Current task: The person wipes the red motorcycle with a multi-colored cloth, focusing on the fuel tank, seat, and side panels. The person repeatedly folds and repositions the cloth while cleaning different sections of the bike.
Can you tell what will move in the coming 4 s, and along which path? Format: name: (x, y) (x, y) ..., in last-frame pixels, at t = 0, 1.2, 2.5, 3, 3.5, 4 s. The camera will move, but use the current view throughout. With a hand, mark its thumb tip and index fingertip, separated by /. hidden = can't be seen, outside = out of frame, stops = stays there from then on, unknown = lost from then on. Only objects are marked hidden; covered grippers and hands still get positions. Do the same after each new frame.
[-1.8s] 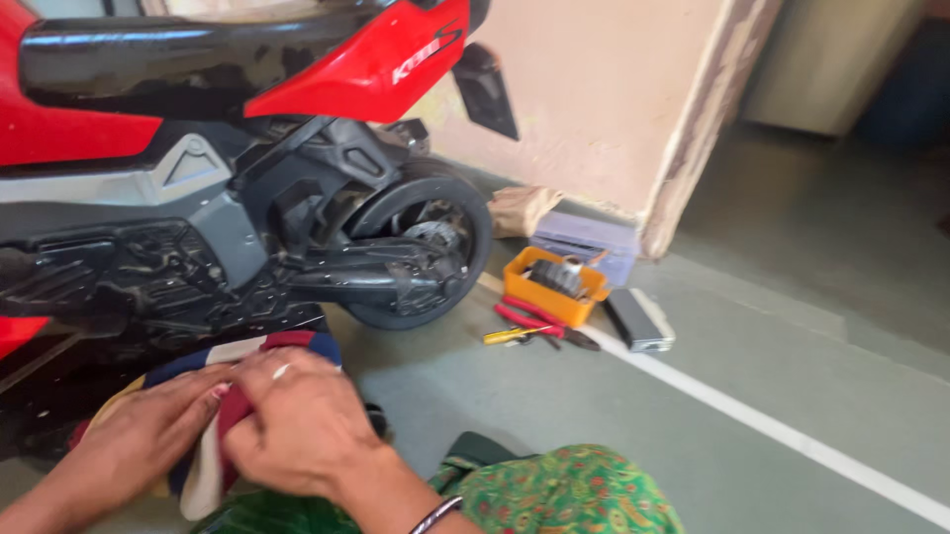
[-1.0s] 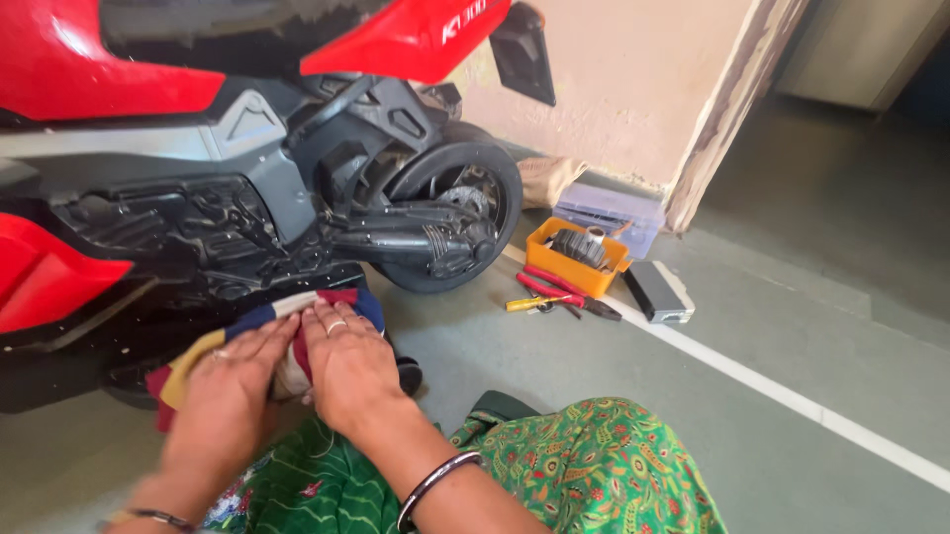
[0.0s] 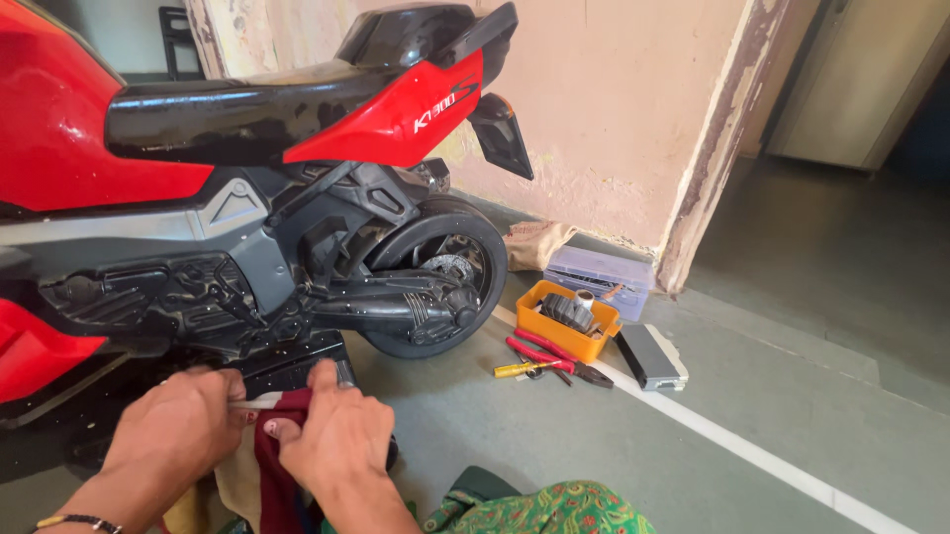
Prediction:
multi-colored striped cloth: (260, 452) (223, 280) (176, 408) outside outside outside
left hand: (238, 413)/(234, 394) (188, 361)/(208, 275) (149, 445)/(148, 379) outside outside outside
right hand: (274, 430)/(324, 387) (209, 328)/(235, 275) (172, 401)/(166, 366) outside outside outside

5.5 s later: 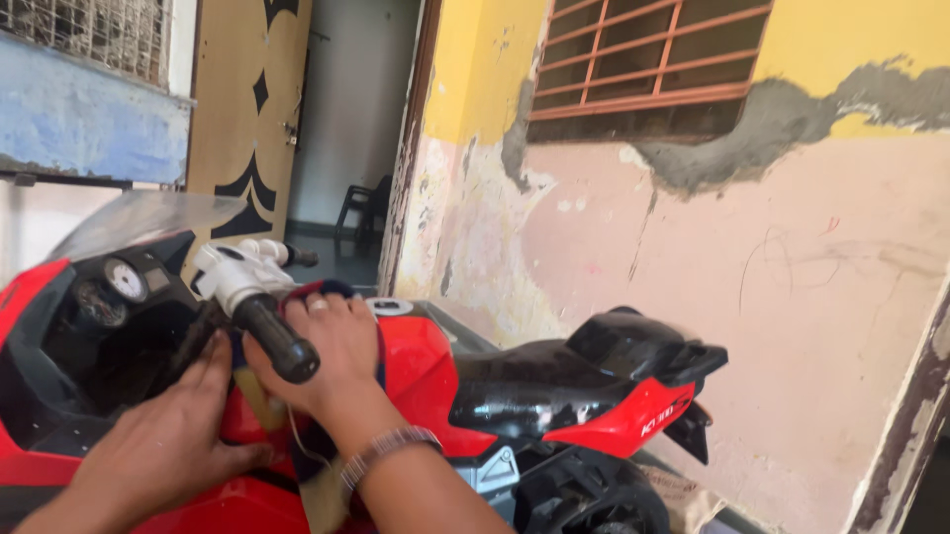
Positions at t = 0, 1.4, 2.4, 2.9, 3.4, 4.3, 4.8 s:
multi-colored striped cloth: (289, 400) (313, 418) (368, 355) (363, 347) (347, 343) (356, 363) (386, 349)
left hand: (274, 450)/(213, 328) (248, 437)/(222, 336) (374, 279)/(361, 276) (319, 239)/(320, 245) (326, 214)/(323, 220) (326, 239)/(331, 238) (342, 232)/(350, 232)
right hand: (250, 342)/(292, 314) (289, 370)/(296, 319) (398, 277)/(412, 284) (349, 291)/(368, 278) (335, 291)/(348, 299) (335, 292)/(349, 282) (345, 271)/(355, 273)

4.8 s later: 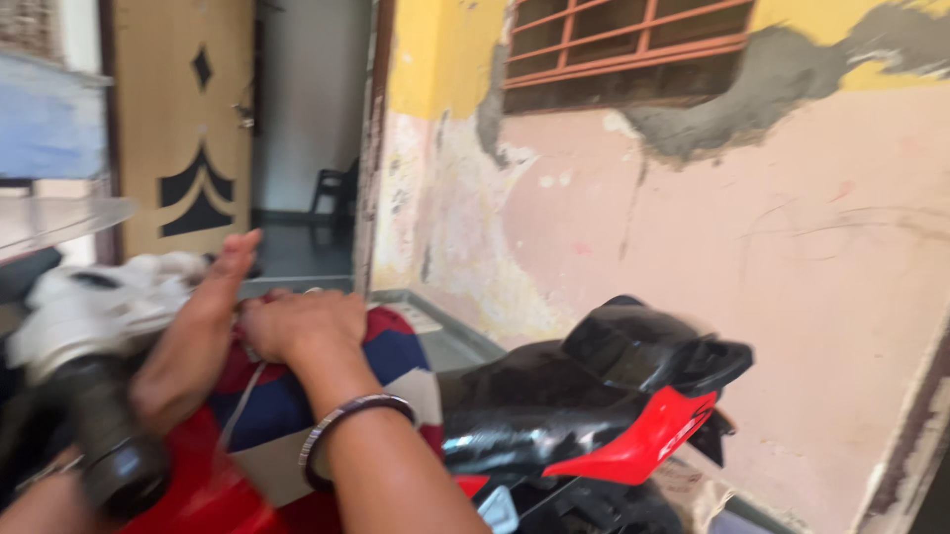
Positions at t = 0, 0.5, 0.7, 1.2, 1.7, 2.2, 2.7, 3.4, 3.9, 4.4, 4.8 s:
multi-colored striped cloth: (319, 393) (353, 456) (340, 474) outside outside outside outside outside outside outside (397, 464)
left hand: (230, 248)/(256, 243) (268, 391)/(277, 335) (215, 477)/(236, 385) outside/(176, 478) outside outside outside outside outside/(380, 525) outside/(350, 476) (365, 348)/(375, 356)
right hand: (250, 297)/(272, 294) (200, 411)/(216, 345) (184, 471)/(198, 375) outside/(130, 522) outside outside outside outside outside outside (448, 444)/(455, 365)

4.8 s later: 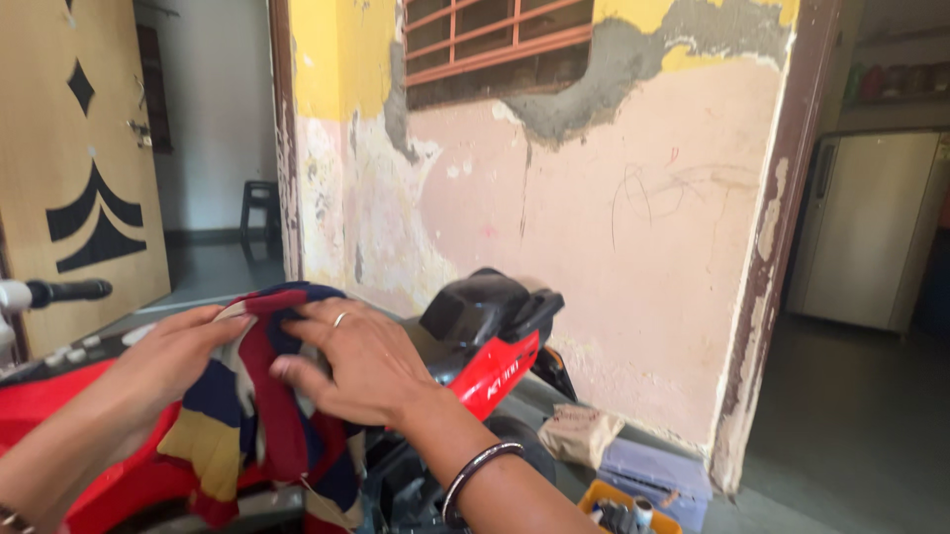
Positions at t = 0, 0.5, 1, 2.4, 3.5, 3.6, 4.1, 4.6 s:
multi-colored striped cloth: (260, 400) (263, 385) (281, 377) (168, 384) (138, 401) (125, 399) (135, 391) (160, 377)
left hand: (235, 326)/(250, 333) (228, 286)/(228, 289) (219, 306)/(216, 317) (94, 276)/(109, 292) (52, 258)/(87, 279) (43, 270)/(73, 288) (39, 271)/(79, 306) (121, 292)/(106, 293)
right hand: (269, 369)/(287, 324) (204, 318)/(249, 294) (244, 326)/(242, 336) (142, 314)/(174, 316) (102, 315)/(139, 309) (108, 316)/(146, 313) (98, 324)/(136, 329) (127, 311)/(153, 310)

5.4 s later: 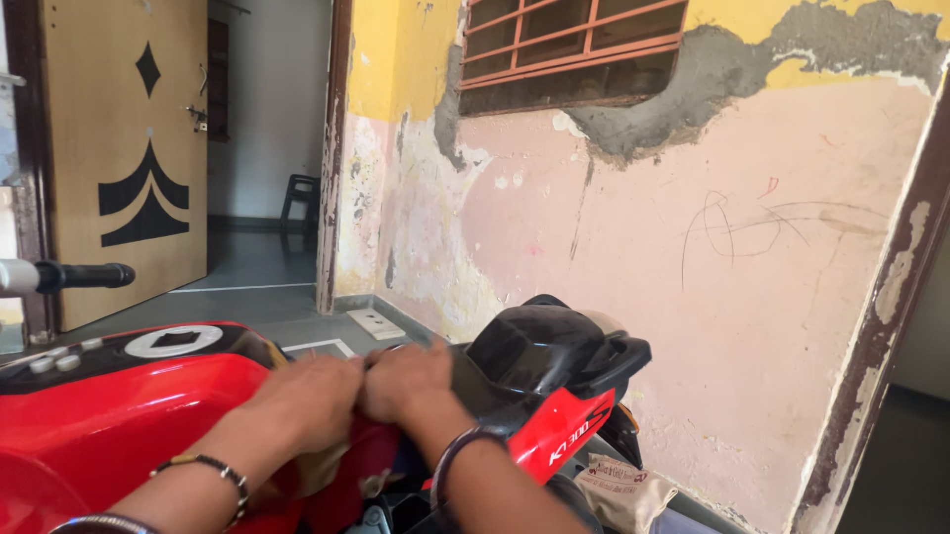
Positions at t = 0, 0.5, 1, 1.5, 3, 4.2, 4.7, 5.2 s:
multi-colored striped cloth: (356, 445) (413, 437) (368, 445) (183, 501) (230, 395) (296, 403) (282, 407) (288, 401)
red and black toy motorcycle: (252, 445) (252, 445) (224, 442) outside (208, 465) stops
left hand: (339, 396)/(350, 380) (409, 359)/(396, 381) (358, 360)/(349, 379) (194, 389)/(190, 404) (152, 241)/(174, 241) (278, 322)/(285, 328) (257, 412)/(257, 366) (279, 325)/(298, 316)
right hand: (358, 372)/(373, 363) (420, 361)/(425, 353) (365, 355)/(383, 346) (206, 387)/(248, 369) (369, 267)/(357, 243) (298, 331)/(320, 330) (277, 323)/(312, 322) (260, 336)/(292, 311)

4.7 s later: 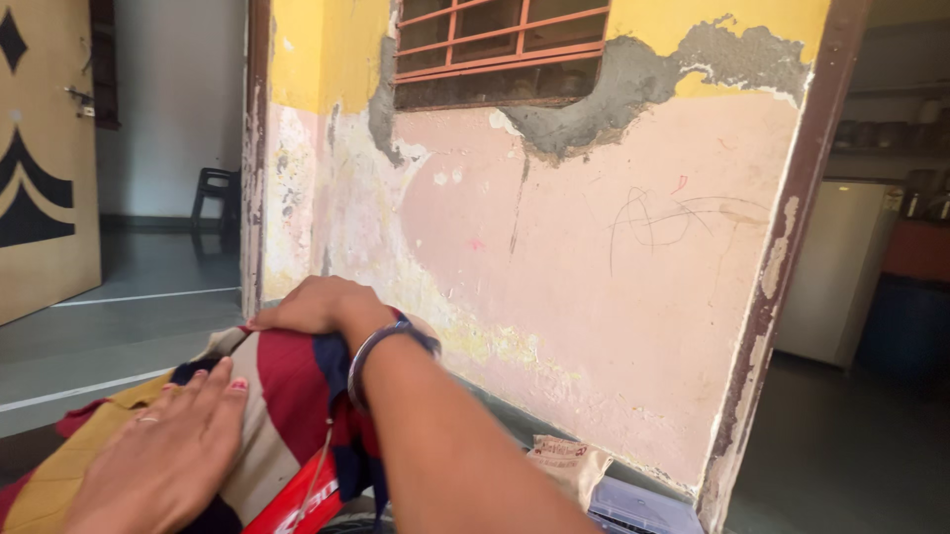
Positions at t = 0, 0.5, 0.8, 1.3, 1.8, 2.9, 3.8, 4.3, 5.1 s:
multi-colored striped cloth: (260, 408) (266, 402) (279, 396) (250, 421) (238, 463) outside outside (421, 374) (340, 333)
left hand: (234, 416)/(226, 370) (247, 326)/(261, 317) (249, 328)/(252, 335) (243, 366)/(228, 352) (224, 444)/(219, 396) outside (364, 350)/(367, 355) (366, 233)/(364, 248) (291, 314)/(308, 316)
right hand: (253, 325)/(283, 321) (244, 338)/(269, 312) (281, 310)/(289, 306) (289, 307)/(313, 307) (237, 379)/(256, 368) outside outside/(554, 449) (504, 247)/(517, 244) (311, 294)/(332, 311)

